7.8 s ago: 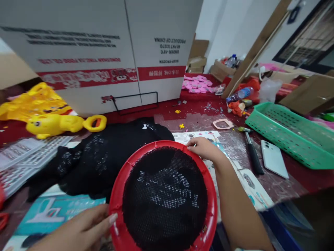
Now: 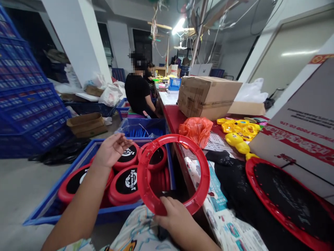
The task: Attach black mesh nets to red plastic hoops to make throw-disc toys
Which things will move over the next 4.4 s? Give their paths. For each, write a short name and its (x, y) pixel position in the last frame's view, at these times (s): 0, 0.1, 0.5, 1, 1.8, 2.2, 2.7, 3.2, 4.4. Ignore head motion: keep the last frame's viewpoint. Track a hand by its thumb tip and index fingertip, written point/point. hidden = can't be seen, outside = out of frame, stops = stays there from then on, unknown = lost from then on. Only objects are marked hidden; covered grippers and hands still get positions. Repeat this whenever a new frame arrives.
red plastic hoop without net: (173, 176) (175, 173) (185, 167) (194, 169) (194, 132) (185, 125) (196, 137) (198, 143) (189, 163)
left hand: (123, 134)/(124, 135) (114, 132)/(114, 133) (103, 135)/(105, 137) unknown
right hand: (157, 222)/(156, 215) (160, 219)/(158, 213) (170, 209)/(168, 204) (187, 210)/(187, 211) (208, 181)/(207, 177) (192, 169)/(189, 172) (205, 170)/(204, 174) (206, 176)/(206, 183) (191, 189)/(190, 195)

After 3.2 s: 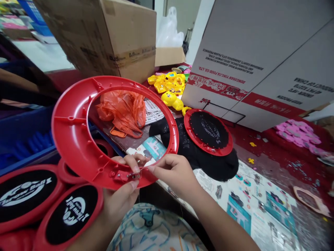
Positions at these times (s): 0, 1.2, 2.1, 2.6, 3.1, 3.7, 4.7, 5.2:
red plastic hoop without net: (116, 132) (131, 147) (134, 146) (133, 147) (132, 147) (137, 144) stops
left hand: (137, 177)/(124, 161) (135, 173)/(121, 169) (131, 171)/(120, 167) (143, 171)/(140, 167) (136, 171)/(134, 169) (123, 170)/(121, 167) (144, 170)/(147, 170) (150, 167)/(149, 172)
right hand: (148, 167)/(152, 173) (144, 174)/(146, 180) (153, 168)/(153, 171) (150, 171)/(150, 175) (151, 170)/(150, 173) (153, 167)/(154, 170) (160, 165)/(162, 169) (161, 165)/(162, 169)

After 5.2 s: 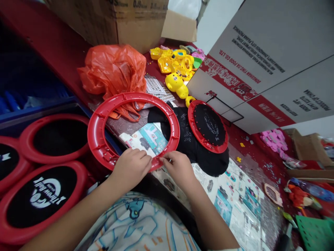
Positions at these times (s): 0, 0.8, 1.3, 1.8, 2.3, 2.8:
red plastic hoop without net: (134, 132) (137, 134) (140, 136) (151, 135) (163, 129) (139, 135)
left hand: (150, 158)/(148, 163) (145, 161)/(140, 166) (155, 158)/(155, 163) (163, 154)/(157, 155) (168, 153)/(162, 150) (155, 161)/(153, 163)
right hand: (162, 158)/(162, 162) (162, 158)/(162, 163) (163, 158)/(163, 163) (168, 153)/(167, 160) (170, 153)/(168, 153) (169, 158)/(166, 160)

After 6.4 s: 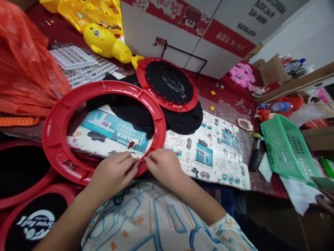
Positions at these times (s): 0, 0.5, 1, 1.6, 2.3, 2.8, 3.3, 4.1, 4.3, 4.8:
left hand: (136, 162)/(136, 163) (137, 159)/(133, 166) (137, 158)/(132, 166) (136, 158)/(131, 166) (117, 164)/(124, 158) (124, 166)/(127, 167) (126, 165)/(129, 164) (137, 159)/(134, 163) (136, 158)/(135, 162) (137, 158)/(133, 164)
right hand: (146, 157)/(148, 162) (146, 156)/(148, 160) (145, 155)/(147, 161) (145, 156)/(147, 163) (145, 155)/(148, 161) (151, 152)/(149, 155) (152, 152)/(151, 154) (144, 156)/(147, 160) stops

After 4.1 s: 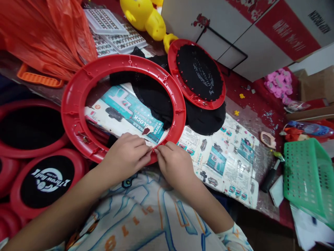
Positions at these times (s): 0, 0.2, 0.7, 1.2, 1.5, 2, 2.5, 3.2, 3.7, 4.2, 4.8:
red plastic hoop without net: (124, 110) (123, 110) (123, 110) (122, 108) (122, 107) (121, 107) (122, 107) (122, 109) (133, 117) (146, 126) (129, 117)
right hand: (158, 149)/(159, 154) (158, 149)/(159, 153) (158, 150)/(160, 154) (159, 149)/(161, 153) (159, 150)/(158, 151) (157, 148)/(160, 153) (161, 146)/(163, 152) (166, 141)/(165, 146) unknown

